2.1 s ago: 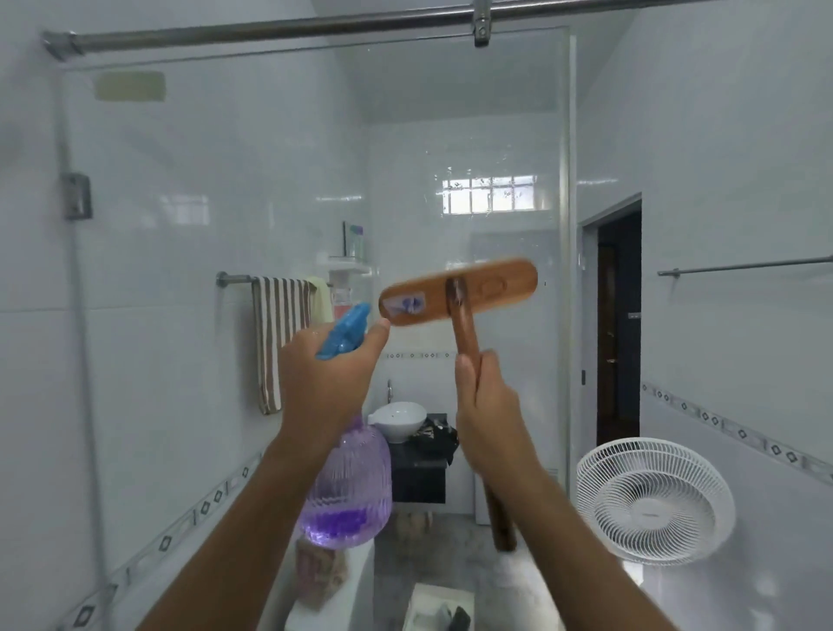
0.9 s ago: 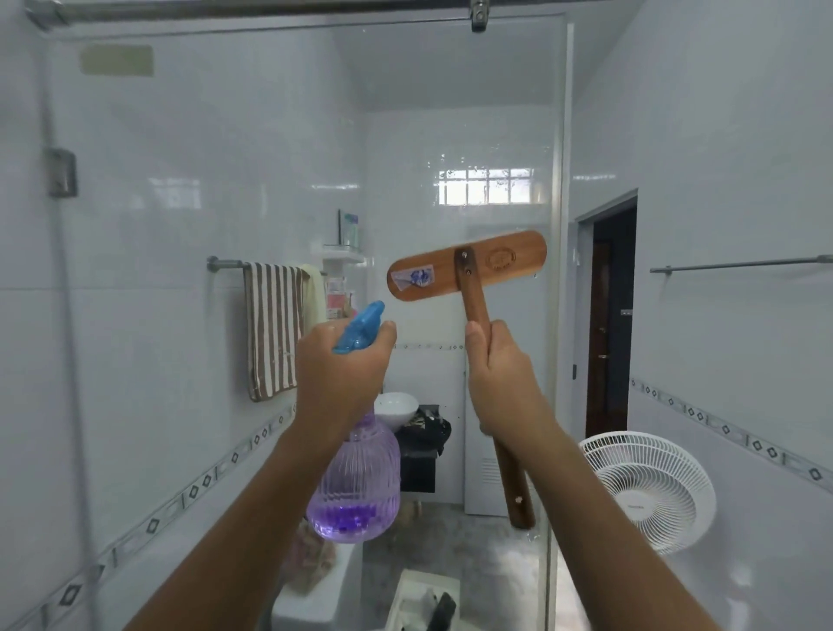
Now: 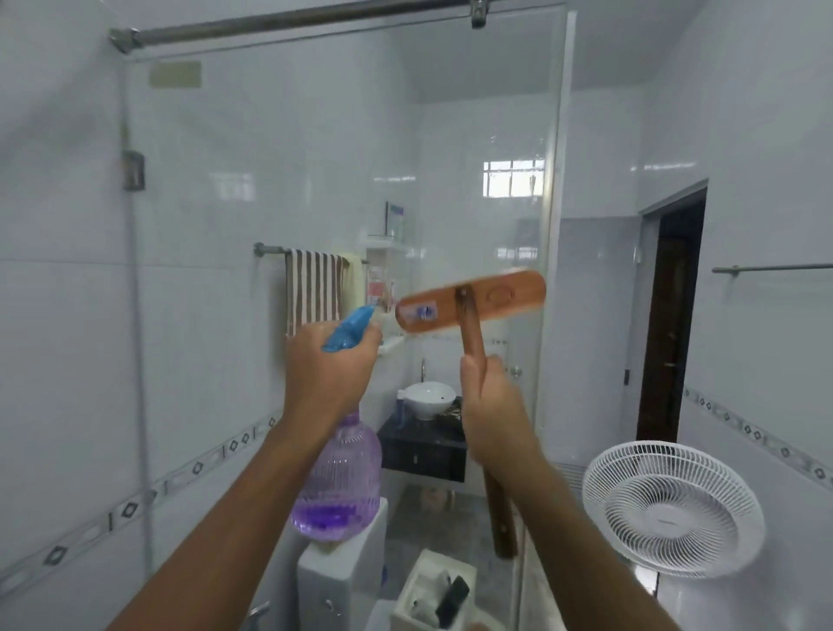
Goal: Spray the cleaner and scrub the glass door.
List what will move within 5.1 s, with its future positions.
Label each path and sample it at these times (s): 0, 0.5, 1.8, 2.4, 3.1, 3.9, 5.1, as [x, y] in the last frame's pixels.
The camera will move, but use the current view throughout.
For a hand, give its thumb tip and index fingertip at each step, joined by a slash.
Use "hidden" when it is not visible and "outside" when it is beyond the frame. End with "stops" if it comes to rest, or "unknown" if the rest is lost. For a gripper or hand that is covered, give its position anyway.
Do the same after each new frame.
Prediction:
purple spray bottle with blue nozzle: [340, 459] [331, 473] [354, 446] [322, 451] [195, 418] [197, 409] [144, 426]
wooden scrub brush: [472, 338] [466, 404] [455, 275] [448, 244] [363, 203] [339, 213] [270, 239]
left hand: [379, 316]/[369, 345] [373, 328]/[364, 352] [389, 317]/[377, 334] [352, 321]/[343, 345] [247, 287]/[241, 311] [262, 285]/[248, 302] [190, 299]/[181, 320]
right hand: [468, 355]/[462, 370] [457, 428]/[447, 440] [449, 294]/[446, 308] [443, 255]/[438, 274] [358, 209]/[360, 238] [333, 223]/[338, 248] [259, 248]/[269, 267]

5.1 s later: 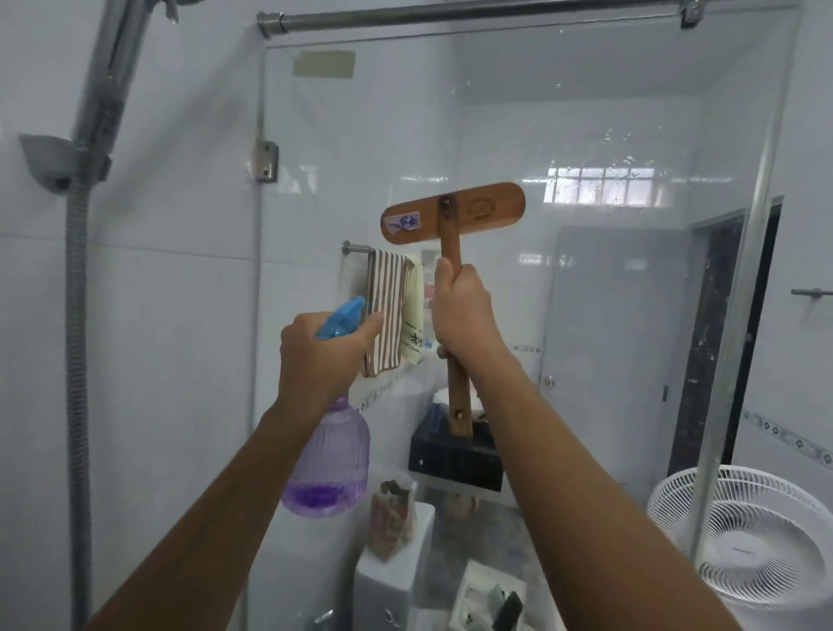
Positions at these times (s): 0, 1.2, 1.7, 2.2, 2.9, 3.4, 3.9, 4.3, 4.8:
purple spray bottle with blue nozzle: [331, 442] [301, 459] [343, 466] [409, 454] [356, 445] [299, 444] [225, 413] [233, 400] [225, 375]
wooden scrub brush: [450, 245] [413, 256] [474, 370] [574, 253] [493, 338] [402, 376] [388, 212] [381, 209] [360, 204]
left hand: [376, 307]/[360, 328] [342, 318]/[330, 342] [395, 341]/[375, 362] [473, 335]/[446, 347] [403, 315]/[383, 335] [345, 306]/[326, 333] [280, 288]/[263, 314] [289, 273]/[269, 291] [273, 248]/[255, 269]
right hand: [444, 254]/[439, 274] [408, 267]/[403, 290] [468, 388]/[458, 410] [571, 266]/[556, 293] [488, 355]/[479, 379] [391, 393]/[385, 415] [383, 223]/[377, 257] [374, 219]/[369, 255] [355, 215]/[348, 251]

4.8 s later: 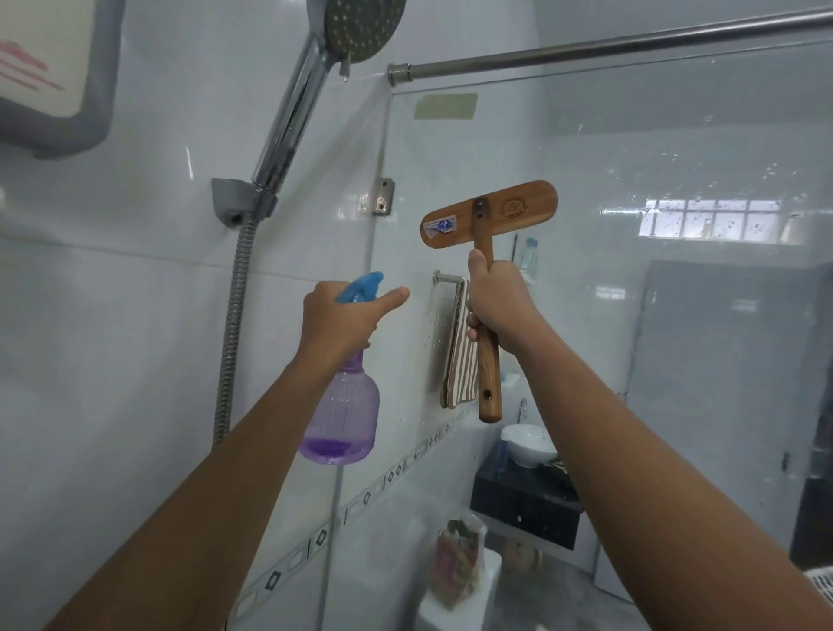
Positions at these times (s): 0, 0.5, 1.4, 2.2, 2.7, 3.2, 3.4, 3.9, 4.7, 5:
purple spray bottle with blue nozzle: [344, 401] [317, 445] [308, 474] [319, 590] [351, 604] [337, 600] [324, 612] [322, 615] outside outside
wooden scrub brush: [483, 241] [439, 324] [413, 390] [449, 414] [468, 427] [464, 418] [454, 418] [421, 534] [443, 469] [476, 464]
left hand: [398, 280]/[375, 299] [370, 311]/[346, 336] [362, 342]/[342, 371] [370, 463]/[356, 485] [405, 478]/[397, 489] [395, 472]/[377, 485] [394, 474]/[376, 492] [360, 477]/[351, 493] [374, 488]/[366, 502] [388, 495]/[385, 514]
right hand: [477, 251]/[467, 287] [431, 341]/[423, 364] [404, 406]/[399, 425] [440, 428]/[430, 448] [462, 442]/[454, 461] [460, 433]/[451, 452] [451, 432]/[442, 452] [413, 560]/[409, 566] [433, 486]/[424, 505] [465, 485]/[453, 504]

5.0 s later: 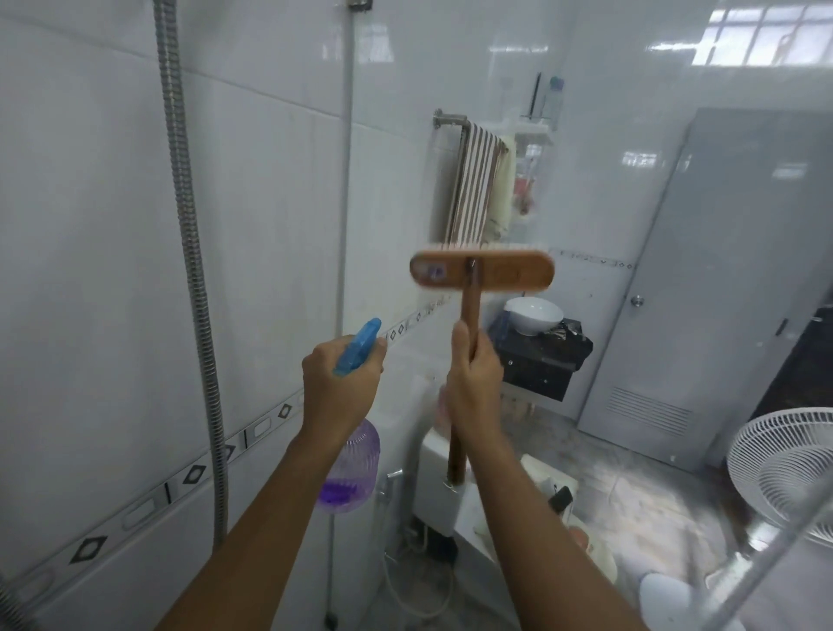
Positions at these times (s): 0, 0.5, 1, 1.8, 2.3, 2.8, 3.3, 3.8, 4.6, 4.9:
purple spray bottle with blue nozzle: [353, 451] [412, 474] [464, 478] [470, 471] [471, 472] [475, 474] [509, 487] [580, 517] [708, 544] [717, 559]
wooden scrub brush: [471, 306] [576, 288] [606, 335] [635, 283] [565, 407] [582, 420] [667, 345] outside outside outside
left hand: [380, 333]/[379, 351] [452, 357]/[450, 381] [506, 362]/[501, 384] [536, 355]/[513, 380] [513, 354]/[501, 368] [517, 354]/[506, 368] [558, 364]/[543, 381] [652, 395]/[630, 416] [780, 425]/[764, 439] [776, 424]/[749, 434]
right hand: [458, 325]/[447, 344] [571, 307]/[541, 331] [604, 353]/[570, 373] [633, 298]/[602, 340] [560, 424]/[536, 438] [579, 437]/[551, 452] [655, 366]/[625, 393] outside/[788, 397] outside outside/[820, 462]

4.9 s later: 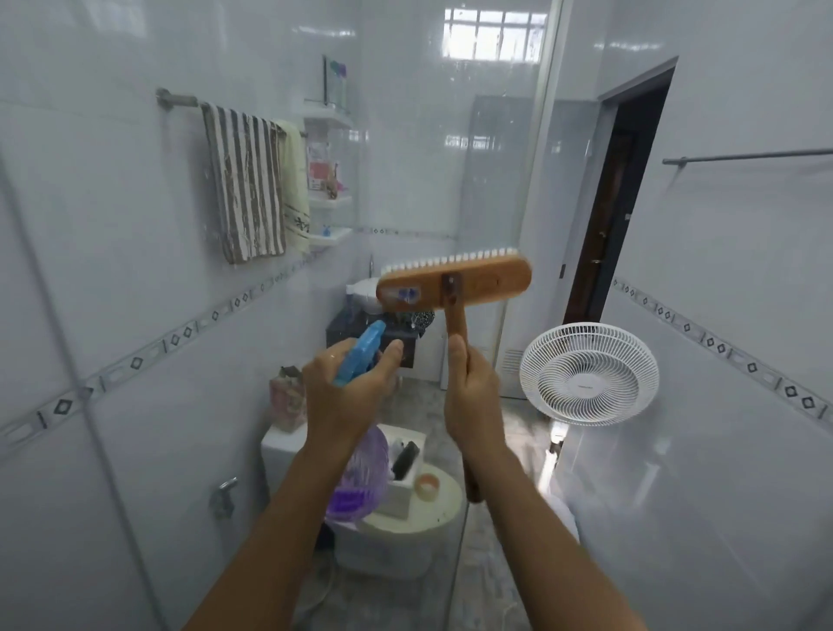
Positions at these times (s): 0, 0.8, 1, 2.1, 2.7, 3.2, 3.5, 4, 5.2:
purple spray bottle with blue nozzle: [358, 459] [373, 459] [382, 451] [379, 298] [376, 296] [328, 283] [273, 306] [191, 326] outside
wooden scrub brush: [456, 319] [453, 403] [469, 309] [530, 10] [481, 212] outside [384, 225] [309, 119] outside
left hand: [396, 343]/[382, 355] [394, 334]/[386, 351] [401, 329]/[396, 349] [432, 155]/[411, 189] [420, 139]/[398, 185] [361, 123]/[350, 165] [304, 149]/[295, 180] [217, 180]/[214, 209] outside
right hand: [453, 338]/[438, 364] [449, 422]/[429, 434] [462, 329]/[441, 349] [531, 23]/[503, 101] [475, 234]/[454, 274] outside/[432, 62] [383, 243]/[364, 269] [309, 141]/[296, 185] outside

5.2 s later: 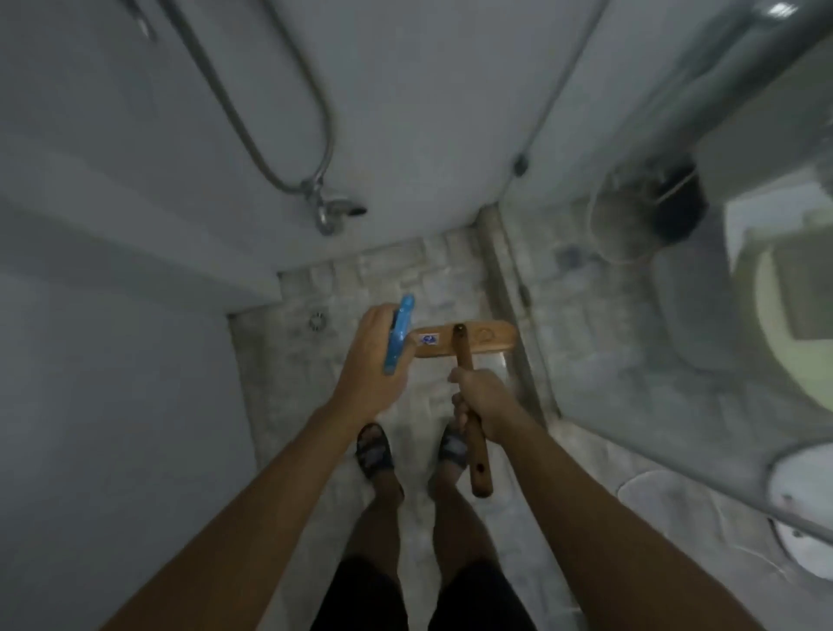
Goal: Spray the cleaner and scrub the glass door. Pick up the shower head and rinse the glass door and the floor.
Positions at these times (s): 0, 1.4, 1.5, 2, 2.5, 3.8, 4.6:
purple spray bottle with blue nozzle: [398, 338] [353, 383] [351, 383] [317, 394] hidden hidden hidden
wooden scrub brush: [465, 359] [393, 366] [390, 366] [350, 386] hidden hidden hidden
metal shower hose: [316, 98] [316, 98] [316, 98] [316, 98] [316, 98] hidden outside
left hand: [410, 338]/[406, 330] [364, 396]/[345, 374] [364, 401]/[345, 374] [310, 333]/[301, 323] unknown
right hand: [456, 379]/[454, 383] [395, 378]/[397, 377] [392, 376]/[396, 373] [355, 310]/[352, 318] unknown

